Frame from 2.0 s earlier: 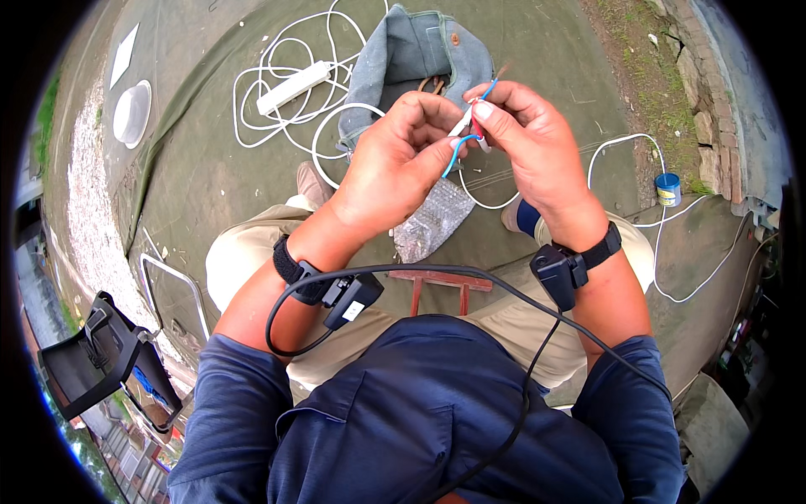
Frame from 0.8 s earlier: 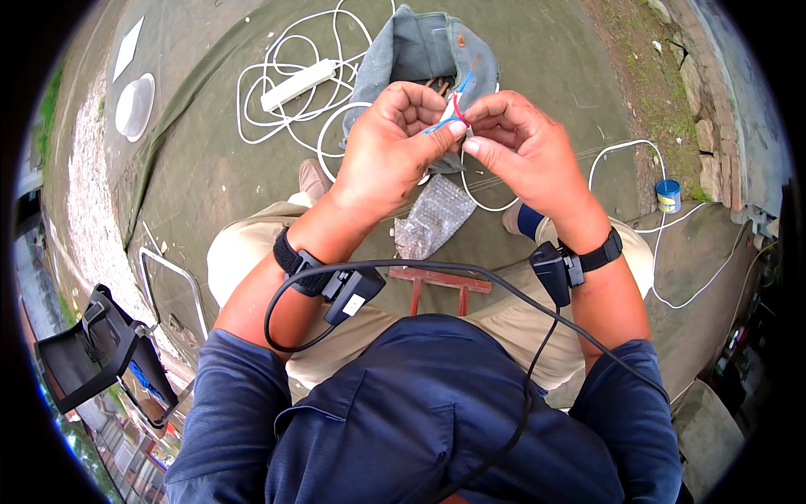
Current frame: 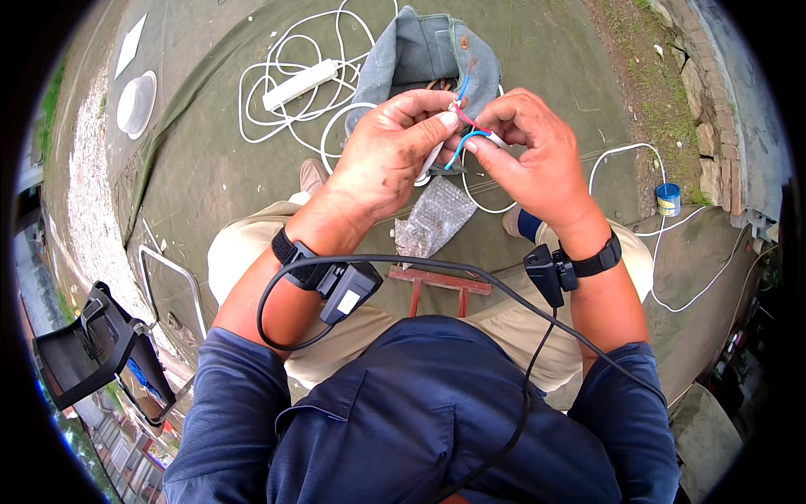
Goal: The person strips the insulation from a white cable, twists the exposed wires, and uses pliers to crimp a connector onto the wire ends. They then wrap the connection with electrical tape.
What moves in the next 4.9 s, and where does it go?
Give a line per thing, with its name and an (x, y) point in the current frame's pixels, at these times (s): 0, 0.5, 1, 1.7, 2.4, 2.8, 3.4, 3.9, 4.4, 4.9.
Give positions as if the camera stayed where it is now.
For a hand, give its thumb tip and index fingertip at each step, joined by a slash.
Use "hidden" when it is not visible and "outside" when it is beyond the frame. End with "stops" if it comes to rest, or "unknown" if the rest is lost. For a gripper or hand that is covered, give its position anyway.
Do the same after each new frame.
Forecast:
white cable with plug and stripped end: (325, 131) (323, 126) (322, 110) stops
left hand: (450, 114)/(460, 103) (456, 137)/(463, 127) (449, 155)/(459, 145) (456, 166)/(460, 151) (453, 161)/(456, 151) stops
right hand: (482, 138)/(482, 123) (496, 137)/(492, 134) (491, 154)/(489, 146) (487, 164)/(486, 160) (501, 161)/(491, 146) (497, 163)/(491, 155) (494, 167)/(483, 151) (489, 167)/(483, 155) (484, 163)/(483, 159) (485, 159)/(481, 158)

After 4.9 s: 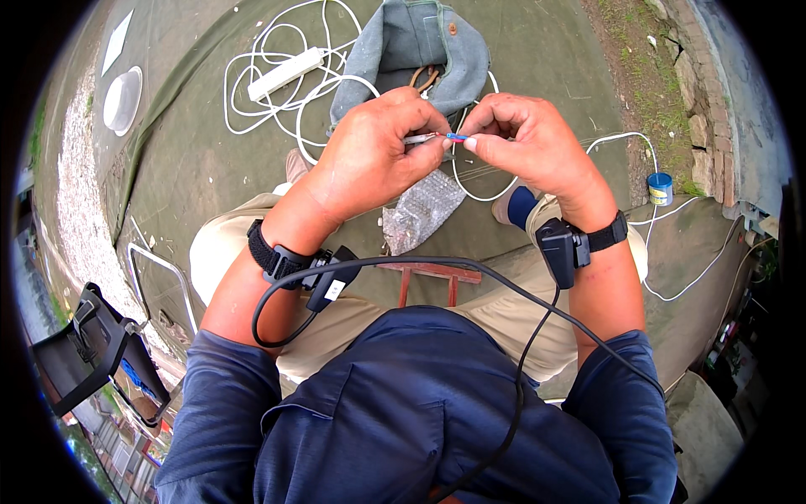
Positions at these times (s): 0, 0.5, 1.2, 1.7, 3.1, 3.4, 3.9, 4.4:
white cable with plug and stripped end: (308, 97) (307, 98) (310, 98) (399, 149) (312, 157) (329, 147) (338, 134) (329, 90)
thin white cable with red and blue wires: (482, 199) (483, 201) (477, 201) (474, 201) (382, 171) (414, 155) (440, 126) (414, 59)

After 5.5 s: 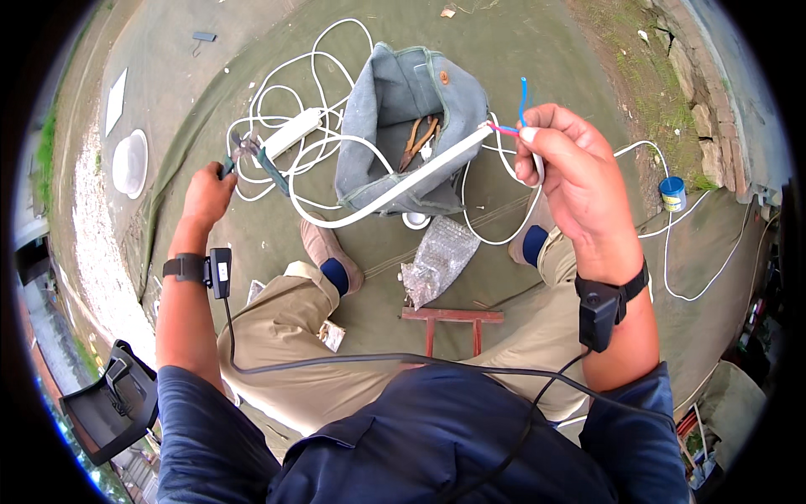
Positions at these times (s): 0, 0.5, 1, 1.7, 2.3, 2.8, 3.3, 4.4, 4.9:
white cable with plug and stripped end: (346, 220) (427, 167) (319, 229) (324, 237) (338, 166) (337, 167) (337, 167) (317, 180) (322, 176)
thin white cable with red and blue wires: (495, 242) (511, 304) (495, 284) (490, 286) (491, 290) (490, 290) (489, 290) (483, 293) (482, 292)
green-handled wire stripping pliers: (248, 152) (377, 199) (476, 190) (431, 201) (394, 184) (400, 188) (398, 191) (367, 172) (397, 191)
left hand: (232, 176)/(223, 178) (386, 293)/(389, 281) (481, 288)/(493, 250) (458, 295)/(482, 225) (371, 232)/(364, 180) (373, 229)/(371, 180) (368, 227)/(366, 192) (400, 219)/(380, 185) (416, 231)/(402, 197)
right hand: (531, 129)/(520, 131) (522, 142)/(514, 140) (493, 134)/(486, 127) (453, 154)/(452, 145) (460, 169)/(454, 162) (457, 176)/(451, 173) (458, 177)/(450, 174) (439, 207)/(434, 202) (432, 221)/(429, 217)

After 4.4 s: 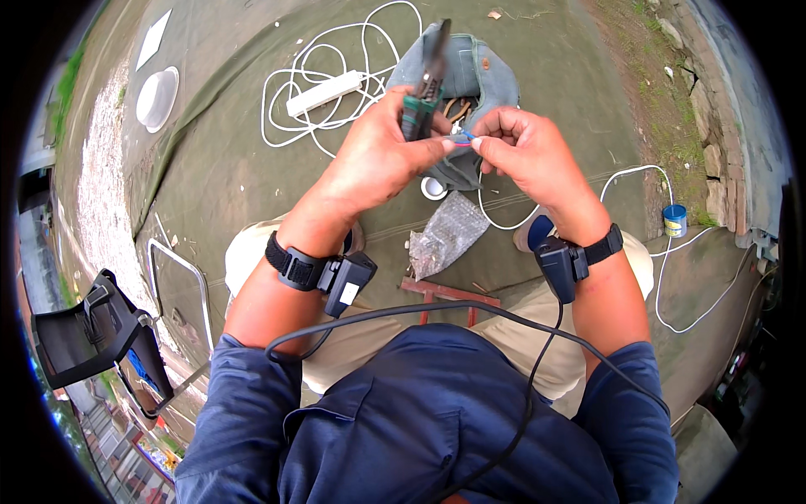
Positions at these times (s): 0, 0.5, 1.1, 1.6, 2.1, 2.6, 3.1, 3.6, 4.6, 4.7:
green-handled wire stripping pliers: (424, 98) (445, 122) (423, 104) (410, 97) (418, 124) (430, 133) (432, 130) (436, 134) (459, 144) (458, 144)
left hand: (446, 141)/(431, 114) (456, 158)/(448, 128) (459, 151)/(442, 128) (447, 138)/(438, 117) (421, 161)/(418, 128) (427, 190)/(444, 167) (435, 183)/(456, 170) (438, 187)/(451, 169) (438, 180)/(440, 134) (439, 175)/(440, 133)
right hand: (479, 141)/(473, 140) (470, 154)/(467, 152) (470, 150)/(463, 148) (465, 152)/(460, 153) (481, 129)/(475, 135) (481, 130)/(474, 136) (466, 145)/(467, 151) (466, 143)/(465, 151) (464, 144)/(459, 148) (466, 144)/(460, 147)

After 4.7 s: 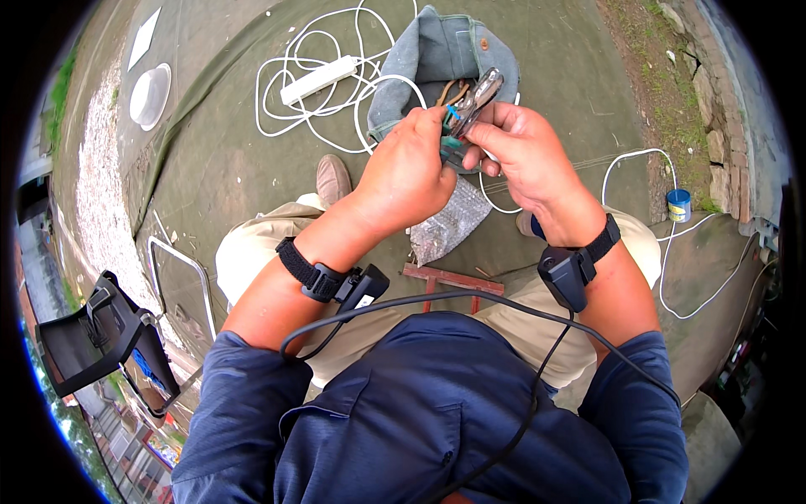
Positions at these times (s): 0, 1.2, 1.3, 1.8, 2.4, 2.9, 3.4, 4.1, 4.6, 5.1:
white cable with plug and stripped end: (371, 86) (373, 86) (373, 85) (370, 85) (360, 85) (377, 141) (383, 146) (356, 104) stops
green-handled wire stripping pliers: (458, 126) (465, 124) (465, 124) (465, 125) (437, 100) (387, 146) (419, 192) stops
left hand: (440, 159)/(439, 115) (458, 160)/(445, 122) (460, 160)/(443, 120) (467, 156)/(443, 115) (454, 129)/(420, 92) (377, 169)/(378, 147) (402, 185)/(402, 182) (476, 144)/(475, 147) (458, 122)/(463, 126) (456, 129)/(461, 130)
right hand: (467, 125)/(460, 129) (475, 127)/(468, 132) (475, 127)/(467, 132) (480, 129)/(468, 127) (479, 126)/(489, 138) (527, 110)/(511, 103) (533, 116)/(514, 103) (511, 132)/(494, 125) (497, 137)/(486, 127) (489, 137)/(477, 124)

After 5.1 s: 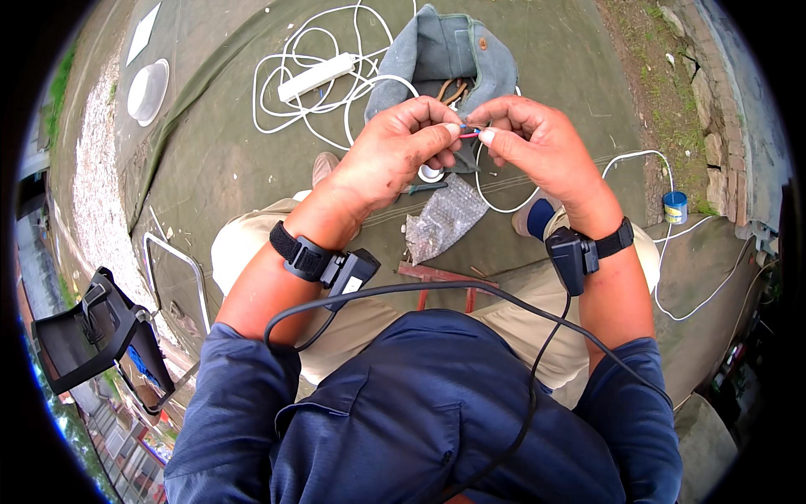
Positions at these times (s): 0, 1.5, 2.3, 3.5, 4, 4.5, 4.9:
left hand: (452, 127)/(457, 128) (452, 132)/(455, 130) (446, 134)/(448, 142) (456, 141)/(447, 134) (448, 140)/(448, 134) stops

